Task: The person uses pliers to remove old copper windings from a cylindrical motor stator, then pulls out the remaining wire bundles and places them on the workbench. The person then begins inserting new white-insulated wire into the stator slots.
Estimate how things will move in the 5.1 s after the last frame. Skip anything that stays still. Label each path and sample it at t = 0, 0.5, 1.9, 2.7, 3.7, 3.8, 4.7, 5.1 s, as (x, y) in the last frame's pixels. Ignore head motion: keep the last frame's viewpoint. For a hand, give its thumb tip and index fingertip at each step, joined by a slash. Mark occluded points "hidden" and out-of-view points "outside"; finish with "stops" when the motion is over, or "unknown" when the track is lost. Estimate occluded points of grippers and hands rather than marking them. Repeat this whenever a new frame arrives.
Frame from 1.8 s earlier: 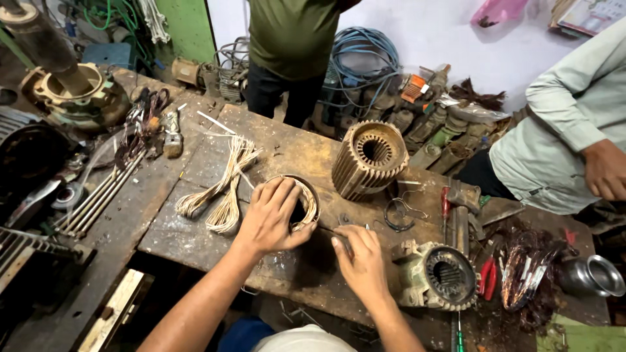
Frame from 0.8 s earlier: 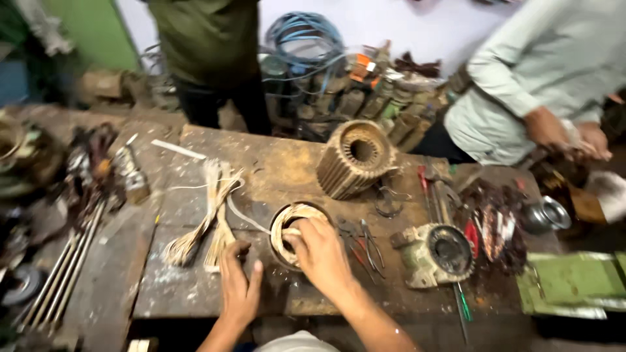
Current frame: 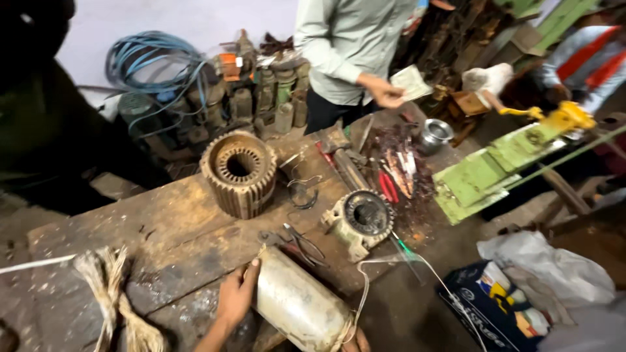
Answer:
smooth silver cylindrical stator: (301, 303) (228, 271) (198, 252) (199, 252) (199, 285) stops
cream looped wire bundle: hidden hidden (264, 312) (255, 319) (445, 294) (421, 304) outside (254, 323)
left hand: (254, 263)/(252, 269) (176, 218)/(164, 227) (247, 253)/(235, 250) (240, 256)/(233, 251) outside outside outside outside
right hand: (350, 313)/(349, 313) (272, 285)/(269, 280) (296, 303)/(292, 298) (266, 318)/(261, 322) (442, 345)/(428, 344) outside outside (274, 340)/(281, 314)

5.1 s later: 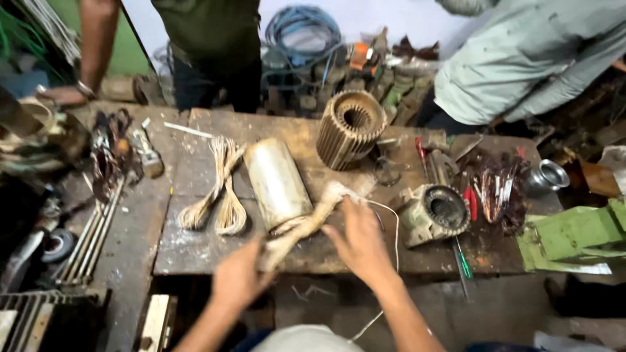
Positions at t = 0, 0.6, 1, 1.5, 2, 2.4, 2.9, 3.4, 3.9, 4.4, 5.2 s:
smooth silver cylindrical stator: (278, 186) (278, 186) (279, 167) (298, 160) (298, 158) (297, 163) (296, 175) (303, 175) stops
cream looped wire bundle: (211, 191) (211, 191) (211, 191) (211, 191) (211, 191) (211, 191) (211, 191) (211, 191) (211, 191) (211, 191) (218, 160)
cream looped wire bundle: (303, 229) (194, 177) (182, 185) (182, 185) (182, 185) (182, 185) (182, 185) (182, 185) (182, 185) (182, 185) (199, 165)
cream looped wire bundle: hidden hidden hidden hidden hidden hidden (335, 258) outside outside outside (206, 168)
left hand: (274, 270)/(262, 229) (237, 183)/(217, 162) (314, 199)/(318, 179) (352, 183)/(347, 172) (351, 186)/(348, 170) (344, 177)/(335, 170) (354, 192)/(345, 189) (395, 324)/(400, 310) outside outside (228, 183)/(199, 162)
right hand: (331, 223)/(346, 207) (304, 248)/(298, 232) (309, 245)/(310, 237) (323, 223)/(326, 225) (319, 218)/(319, 220) (308, 227)/(309, 225) (333, 276)/(336, 276) outside outside/(450, 347) (397, 337)/(402, 319) (380, 299)/(391, 286)

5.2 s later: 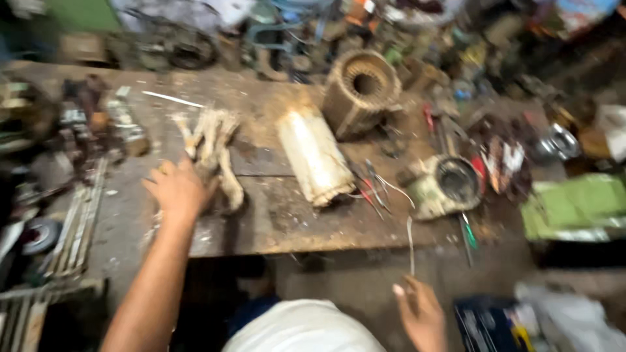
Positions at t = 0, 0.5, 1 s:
cream looped wire bundle: (208, 156) (178, 164) (156, 165)
cream looped wire bundle: (227, 171) (191, 168) (162, 164)
cream looped wire bundle: (186, 161) (160, 169) (142, 183)
cream looped wire bundle: (196, 166) (171, 168) (148, 173)
left hand: (224, 181)/(187, 160) (200, 184)/(169, 153) (175, 190)/(142, 180)
right hand: (399, 290)/(410, 275) (371, 266)/(380, 252) (380, 254)/(386, 241)

